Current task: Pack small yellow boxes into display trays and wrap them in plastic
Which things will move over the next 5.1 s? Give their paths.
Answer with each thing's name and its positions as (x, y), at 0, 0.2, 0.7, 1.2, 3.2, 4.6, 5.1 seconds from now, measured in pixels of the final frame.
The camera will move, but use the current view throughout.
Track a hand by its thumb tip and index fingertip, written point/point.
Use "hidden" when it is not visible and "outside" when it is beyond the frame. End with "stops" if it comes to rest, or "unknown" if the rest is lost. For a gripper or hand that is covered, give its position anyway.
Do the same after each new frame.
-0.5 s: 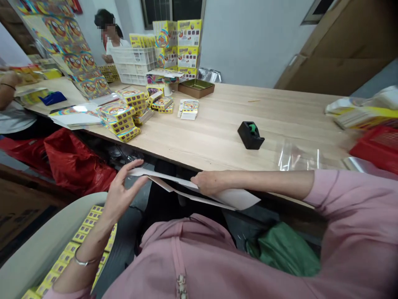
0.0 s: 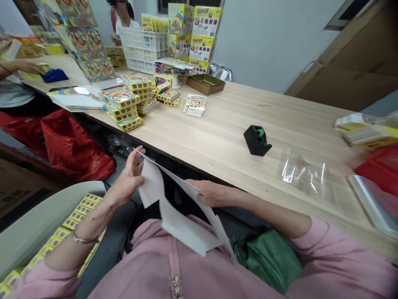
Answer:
white cardboard display tray with colorful print: (182, 206) (168, 189) (184, 211) (189, 211) (176, 206) (172, 200) (156, 186)
left hand: (146, 178)/(141, 145) (136, 186)/(157, 161) (181, 194)/(183, 179) (178, 194)/(188, 174) (150, 188)/(154, 181) (134, 194)/(140, 182) unknown
right hand: (200, 196)/(185, 191) (212, 186)/(202, 185) (208, 185)/(197, 179) (219, 183)/(209, 183) (183, 224)/(210, 192) (189, 204)/(207, 190) (175, 191)/(181, 170)

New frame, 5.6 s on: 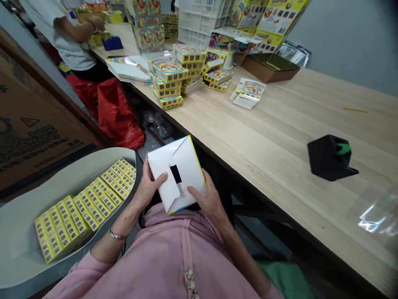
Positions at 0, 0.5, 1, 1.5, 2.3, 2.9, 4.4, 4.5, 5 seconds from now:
white cardboard display tray with colorful print: (177, 174) (177, 174) (177, 176) (176, 179) (227, 157) (255, 134) (260, 140) stops
left hand: (167, 173)/(151, 153) (172, 167)/(155, 155) (170, 167)/(155, 152) (167, 170)/(158, 154) (212, 156)/(203, 130) (250, 156)/(273, 139) (244, 134)/(249, 124) (245, 134)/(248, 123) (241, 135)/(253, 120)
right hand: (190, 186)/(202, 168) (192, 189)/(201, 173) (195, 189)/(201, 175) (194, 195)/(200, 177) (220, 188)/(232, 172) (270, 164)/(285, 144) (298, 148)/(298, 131) (298, 149)/(300, 130) (298, 144)/(288, 134)

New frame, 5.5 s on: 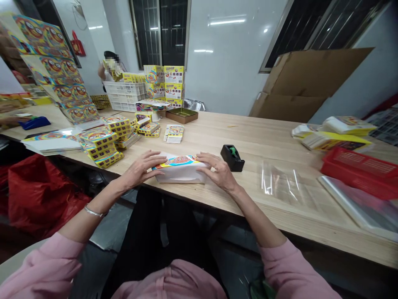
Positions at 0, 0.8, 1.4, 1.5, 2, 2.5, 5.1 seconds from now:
white cardboard display tray with colorful print: (178, 169) (183, 163) (181, 160) (181, 160) (183, 163) (178, 165) (178, 149)
tall stack of small yellow boxes: (101, 147) (101, 147) (101, 147) (101, 147) (101, 147) (101, 147) (131, 157)
left hand: (163, 174)/(168, 160) (178, 177)/(184, 163) (181, 172)/(187, 167) (183, 173)/(189, 167) (165, 182)/(172, 171) (183, 184)/(186, 175) (128, 174)/(116, 154)
right hand: (196, 169)/(194, 158) (196, 171)/(192, 165) (195, 171)/(190, 168) (194, 171)/(189, 167) (205, 184)/(197, 173) (202, 191)/(194, 189) (131, 172)/(136, 152)

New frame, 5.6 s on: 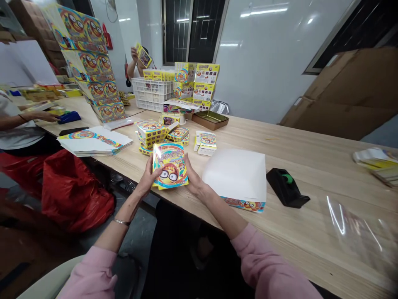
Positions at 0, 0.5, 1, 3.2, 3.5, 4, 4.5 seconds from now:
tall stack of small yellow boxes: (170, 166) (163, 180) (159, 179) (249, 164) (245, 165) (231, 167) (234, 165)
left hand: (162, 167)/(156, 153) (155, 162)/(159, 167) (143, 189)/(150, 189) (226, 138)/(226, 140) (210, 146)/(209, 135) (199, 168)/(202, 158) (217, 154)/(215, 143)
right hand: (185, 152)/(165, 158) (172, 184)/(167, 158) (170, 194)/(155, 166) (244, 169)/(257, 148) (239, 167)/(249, 154) (224, 175)/(233, 156) (233, 175)/(244, 161)

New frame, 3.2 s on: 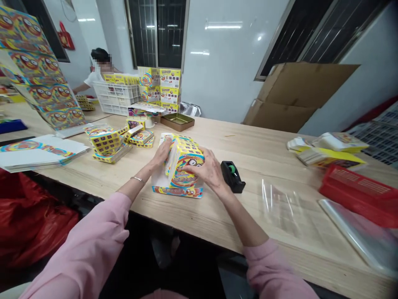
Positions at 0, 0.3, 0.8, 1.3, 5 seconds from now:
tall stack of small yellow boxes: (186, 163) (182, 164) (178, 167) (180, 165) (170, 164)
left hand: (173, 141)/(177, 142) (162, 149)/(161, 139) (156, 171)/(159, 161) (170, 156)/(169, 146) unknown
right hand: (182, 167)/(195, 148) (182, 166)/(193, 154) (173, 175)/(181, 157) (180, 174)/(190, 160) (184, 154)/(171, 160)

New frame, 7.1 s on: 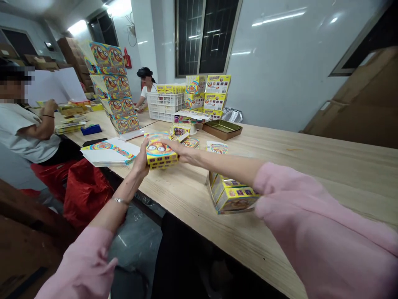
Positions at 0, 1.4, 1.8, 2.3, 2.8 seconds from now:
short stack of small yellow boxes: (161, 153) (179, 198) (183, 206) (183, 208) (182, 197)
single small yellow box: hidden hidden (180, 192) (180, 196) (164, 192)
right hand: (159, 140)/(156, 146) (198, 204)/(201, 185) (185, 207)/(183, 189) (185, 200)/(183, 187) (197, 198)/(192, 185)

